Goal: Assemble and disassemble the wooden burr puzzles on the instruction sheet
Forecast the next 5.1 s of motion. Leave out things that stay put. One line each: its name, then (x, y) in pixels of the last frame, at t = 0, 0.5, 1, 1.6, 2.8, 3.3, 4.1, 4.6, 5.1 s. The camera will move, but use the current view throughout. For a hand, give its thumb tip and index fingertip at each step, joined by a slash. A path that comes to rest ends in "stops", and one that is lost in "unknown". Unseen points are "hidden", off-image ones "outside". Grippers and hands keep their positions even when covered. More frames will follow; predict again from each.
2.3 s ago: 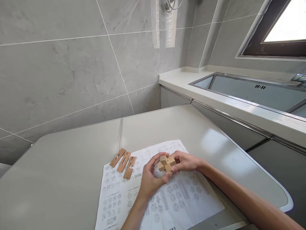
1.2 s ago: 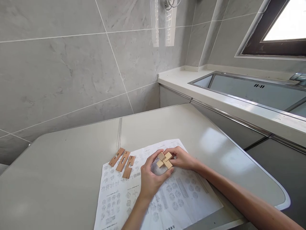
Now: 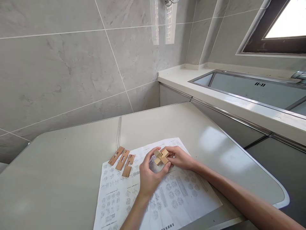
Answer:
light wooden notched bar: (161, 157) (159, 155) (159, 155) (157, 154) (151, 150) (152, 150) (155, 152) (158, 154) (159, 154)
light wooden notched bar: (163, 155) (161, 155) (161, 155) (159, 154) (154, 150) (155, 150) (157, 150) (159, 152) (160, 152)
left hand: (168, 162)/(159, 148) (166, 160)/(157, 148) (166, 160)/(157, 148) (165, 158)/(156, 148) (155, 151)/(150, 145) (156, 152)/(151, 146) (161, 155)/(153, 146) (165, 159)/(155, 147) (164, 158)/(156, 147)
right hand: (165, 160)/(162, 160) (165, 163)/(160, 157) (164, 158)/(158, 156) (163, 155)/(158, 153) (160, 162)/(156, 147) (160, 162)/(156, 148) (161, 157)/(156, 152) (164, 156)/(159, 154) (162, 155)/(162, 154)

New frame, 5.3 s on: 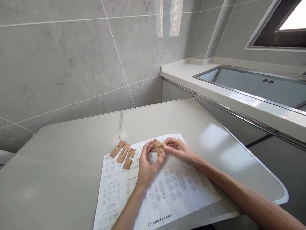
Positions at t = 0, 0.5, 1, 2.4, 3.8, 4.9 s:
light wooden notched bar: (158, 148) (152, 147) (151, 147) (153, 149) (160, 150) (159, 157)
light wooden notched bar: (160, 145) (164, 140) (169, 151) (166, 153) hidden hidden
left hand: (163, 152)/(155, 141) (157, 148)/(149, 141) (156, 148)/(149, 140) (156, 152)/(153, 140) (167, 159)/(163, 141) (162, 156)/(162, 144)
right hand: (164, 147)/(164, 148) (168, 137)/(167, 142) (167, 141)/(176, 148) (165, 145)/(164, 146) (165, 145)/(162, 145) (166, 151)/(160, 149)

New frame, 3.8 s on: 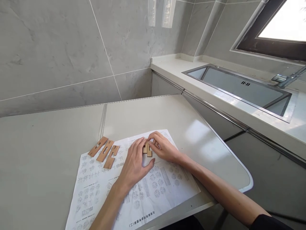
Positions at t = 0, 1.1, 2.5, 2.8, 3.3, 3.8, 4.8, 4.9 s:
dark wooden slat with cross slot: (98, 146) (98, 146) (98, 146) (92, 143) stops
light wooden notched bar: (145, 148) (143, 156) hidden hidden (105, 164) stops
light wooden notched bar: (149, 150) (146, 151) hidden hidden (107, 155) stops
left hand: (152, 158)/(149, 139) (147, 154)/(148, 142) (128, 147)/(128, 147) (119, 149)/(118, 146) (74, 146)/(80, 144) (83, 150)/(79, 149) (85, 154)/(79, 162) (85, 154)/(79, 162)
right hand: (150, 143)/(148, 143) (151, 150)/(145, 147) stops

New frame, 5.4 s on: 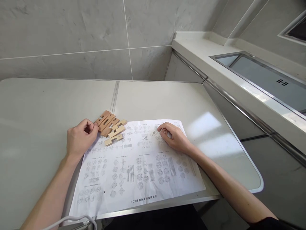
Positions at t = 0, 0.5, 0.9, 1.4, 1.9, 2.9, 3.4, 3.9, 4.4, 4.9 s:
dark wooden slat with cross slot: (102, 118) (102, 118) (102, 118) (102, 118) (102, 118) (103, 117) (94, 124) (85, 154) (127, 160) (143, 143)
dark wooden slat with straight slot: (106, 123) (106, 123) (106, 123) (106, 123) (106, 123) (109, 119) (99, 127) (92, 164) (137, 170) (174, 143)
dark wooden slat with side notch: (109, 127) (109, 127) (109, 127) (109, 127) (109, 127) (112, 124) (102, 130) (92, 170) (131, 175) (164, 149)
left hand: (95, 126)/(89, 133) (95, 126)/(89, 132) (95, 127)/(91, 131) (96, 127)/(91, 131) (105, 125)/(103, 122) (110, 129)/(112, 119) (97, 137)/(100, 128) (88, 181)/(92, 162) (120, 187)/(132, 171) (159, 156)/(165, 137)

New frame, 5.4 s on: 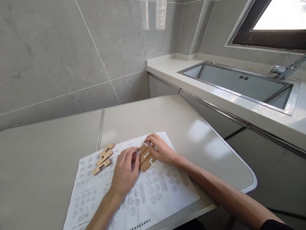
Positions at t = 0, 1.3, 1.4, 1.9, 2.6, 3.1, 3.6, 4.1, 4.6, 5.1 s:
dark wooden slat with straight slot: (145, 156) (143, 163) (144, 163) (144, 165) (144, 164) (144, 168) (137, 155) (129, 150) (130, 148) (132, 149)
dark wooden slat with side notch: (148, 162) (150, 168) (150, 167) (149, 166) (148, 166) (150, 149) (151, 144) (141, 149) (141, 151) (142, 152)
left hand: (138, 156)/(139, 149) (140, 159)/(138, 163) (140, 159)/(137, 166) (138, 158)/(139, 163) (138, 158)/(139, 163) (145, 167)/(139, 169) (136, 158)/(140, 160) (130, 157)/(134, 145) (131, 158)/(129, 141) (130, 160)/(131, 142)
right hand: (149, 144)/(145, 145) (152, 172)/(152, 160) (152, 172)/(154, 161) (150, 171)/(158, 160) (147, 171)/(149, 163) (149, 144)/(156, 151) (152, 139)/(155, 147) (143, 147)/(146, 159) (141, 152)/(140, 163) (139, 156)/(143, 169)

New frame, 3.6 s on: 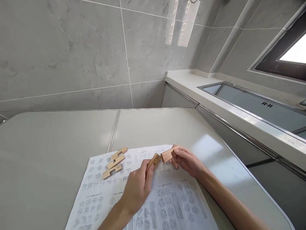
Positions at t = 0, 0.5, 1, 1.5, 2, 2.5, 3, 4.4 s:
dark wooden slat with straight slot: (153, 164) (146, 156) (148, 154) (150, 156) (155, 159) (155, 159) (156, 160) (159, 170)
dark wooden slat with side notch: (170, 154) (159, 157) (158, 160) (159, 161) (158, 162) (157, 164) (158, 165) (162, 169)
left hand: (153, 166)/(155, 170) (149, 164)/(152, 151) (148, 166)/(149, 146) (147, 167)/(152, 147) (153, 171)/(157, 151) (153, 171)/(158, 154) (152, 170)/(158, 153) (149, 169)/(156, 159)
right hand: (173, 149)/(174, 158) (163, 156)/(162, 170) (160, 161)/(156, 174) (158, 165)/(159, 181) (157, 166)/(160, 182) (156, 170)/(162, 186) (155, 170)/(162, 187) (166, 168)/(179, 184)

